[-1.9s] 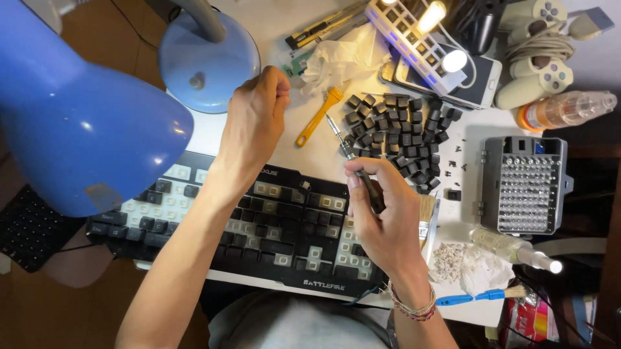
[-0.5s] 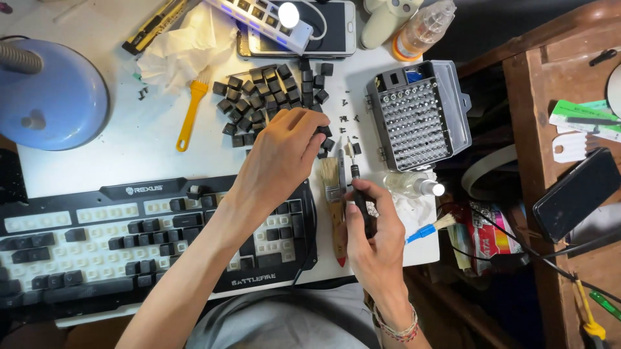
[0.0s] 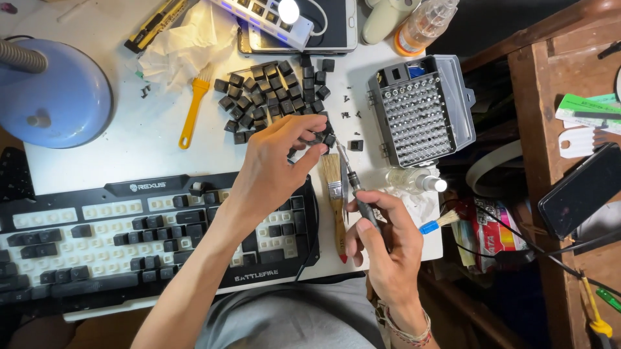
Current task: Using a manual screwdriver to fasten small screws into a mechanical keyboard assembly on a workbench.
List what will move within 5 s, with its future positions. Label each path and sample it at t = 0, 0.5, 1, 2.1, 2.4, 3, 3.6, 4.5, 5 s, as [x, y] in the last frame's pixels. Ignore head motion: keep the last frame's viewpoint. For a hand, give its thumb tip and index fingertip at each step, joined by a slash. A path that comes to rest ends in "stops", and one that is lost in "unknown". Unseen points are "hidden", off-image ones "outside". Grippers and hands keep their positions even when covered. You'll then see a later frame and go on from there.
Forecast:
precision screwdriver with dark handle: [363, 204] [364, 237] [371, 245] [372, 261] [371, 262] [365, 256] [365, 240] [277, 216] [269, 211]
small black screw: hidden [323, 172] [328, 182] [330, 197] [332, 198] [328, 194] [310, 187] [216, 205] [214, 203]
left hand: [322, 148]/[325, 122] [315, 180]/[323, 163] [320, 193]/[324, 181] [325, 200]/[335, 202] [326, 203]/[333, 201] [326, 202]/[330, 201] [298, 204]/[300, 189] [207, 217]/[205, 217] [212, 218]/[207, 216]
right hand: [364, 219]/[359, 201] [372, 256]/[364, 237] [380, 265]/[371, 245] [377, 282]/[373, 265] [375, 279]/[370, 268] [372, 267]/[357, 261] [365, 253]/[370, 232] [277, 226]/[271, 202] [262, 220]/[263, 196]

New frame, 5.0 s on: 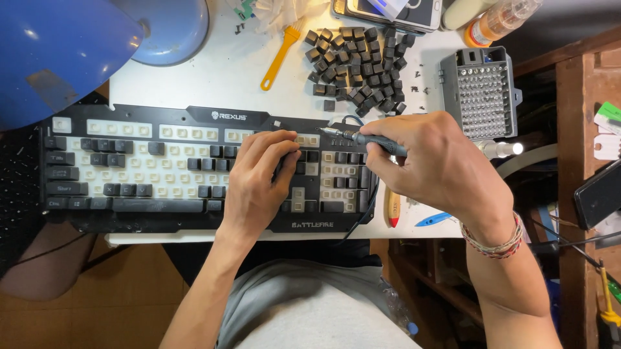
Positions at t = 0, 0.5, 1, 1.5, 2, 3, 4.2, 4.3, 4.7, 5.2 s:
precision screwdriver with dark handle: [374, 142] [366, 138] [365, 136] [362, 135] [352, 126] [356, 120] [338, 121] stops
right hand: [369, 147]/[365, 129] [364, 144]/[362, 127] [363, 143]/[363, 129] [359, 140]/[380, 156] [366, 129]/[367, 133] [348, 120]/[391, 133] [318, 117]/[368, 136] [351, 124]/[359, 124] [363, 118]/[366, 118] [322, 116]/[368, 139]

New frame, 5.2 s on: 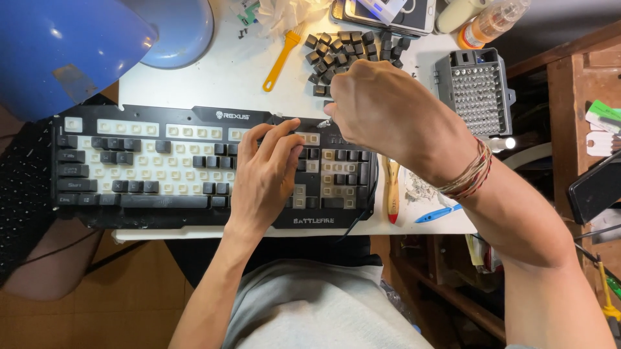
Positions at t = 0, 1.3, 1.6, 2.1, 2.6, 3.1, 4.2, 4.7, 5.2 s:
precision screwdriver with dark handle: [336, 117] [328, 121] [339, 120] [334, 122] [329, 124] hidden [321, 126] [323, 126] [326, 126]
right hand: [323, 113]/[367, 133] [316, 121]/[346, 133] [357, 117]/[358, 121] [364, 111]/[361, 134] [346, 122]/[353, 135] [338, 105]/[338, 132] [316, 148]/[349, 137] [338, 105]/[342, 126] [326, 109]/[354, 129]

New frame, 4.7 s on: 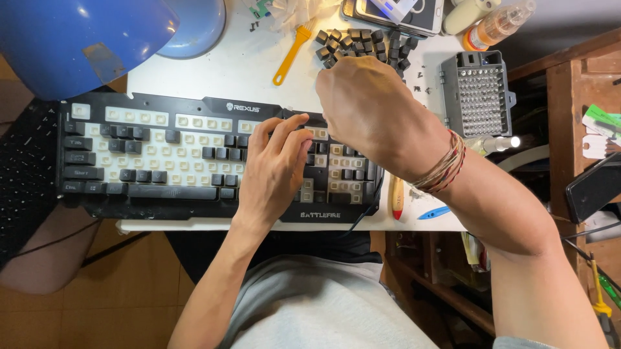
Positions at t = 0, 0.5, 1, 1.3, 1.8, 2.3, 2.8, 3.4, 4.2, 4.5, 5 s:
precision screwdriver with dark handle: [335, 120] [338, 120] [406, 143] [413, 157] [410, 176] [432, 124] [404, 92] [373, 101] [346, 110] [345, 115] [336, 119]
left hand: [303, 141]/[306, 138] [305, 142]/[307, 138] [314, 144]/[318, 137] [316, 145]/[324, 140] [329, 135]/[333, 133] [315, 125]/[325, 116] [309, 122]/[319, 114] [305, 121]/[317, 114] [296, 149]/[300, 144] [302, 148]/[303, 145] [302, 149]/[303, 146]
right hand: [350, 100]/[354, 121] [338, 104]/[367, 123] [396, 139]/[431, 171] [416, 153]/[419, 179] [408, 177]/[410, 174] [424, 124]/[413, 119] [402, 83]/[386, 103] [358, 96]/[349, 113] [357, 103]/[389, 103] [378, 96]/[374, 116] [338, 113]/[377, 126]

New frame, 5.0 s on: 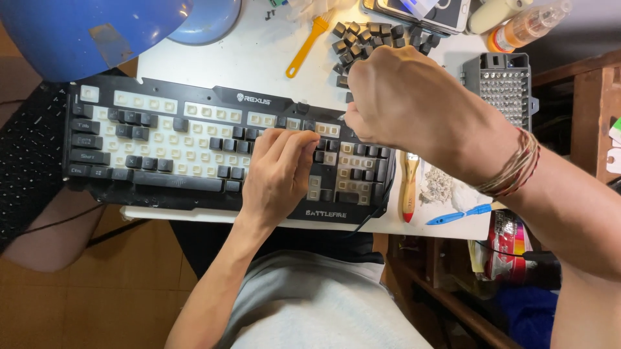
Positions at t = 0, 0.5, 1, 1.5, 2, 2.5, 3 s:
precision screwdriver with dark handle: [351, 115] [347, 116] [346, 117] [346, 117] [352, 119] [369, 122] [395, 120]
left hand: [313, 144]/[314, 141] [311, 144]/[314, 142] [311, 144]/[314, 142] [311, 144]/[314, 142] [321, 138]/[316, 139] [327, 127]/[327, 123] [336, 128]/[332, 124]
right hand: [353, 108]/[395, 125] [364, 108]/[389, 121] [373, 101]/[364, 113] [364, 109]/[344, 115] [360, 107]/[354, 101] [343, 143]/[355, 100] [411, 126]/[390, 105]

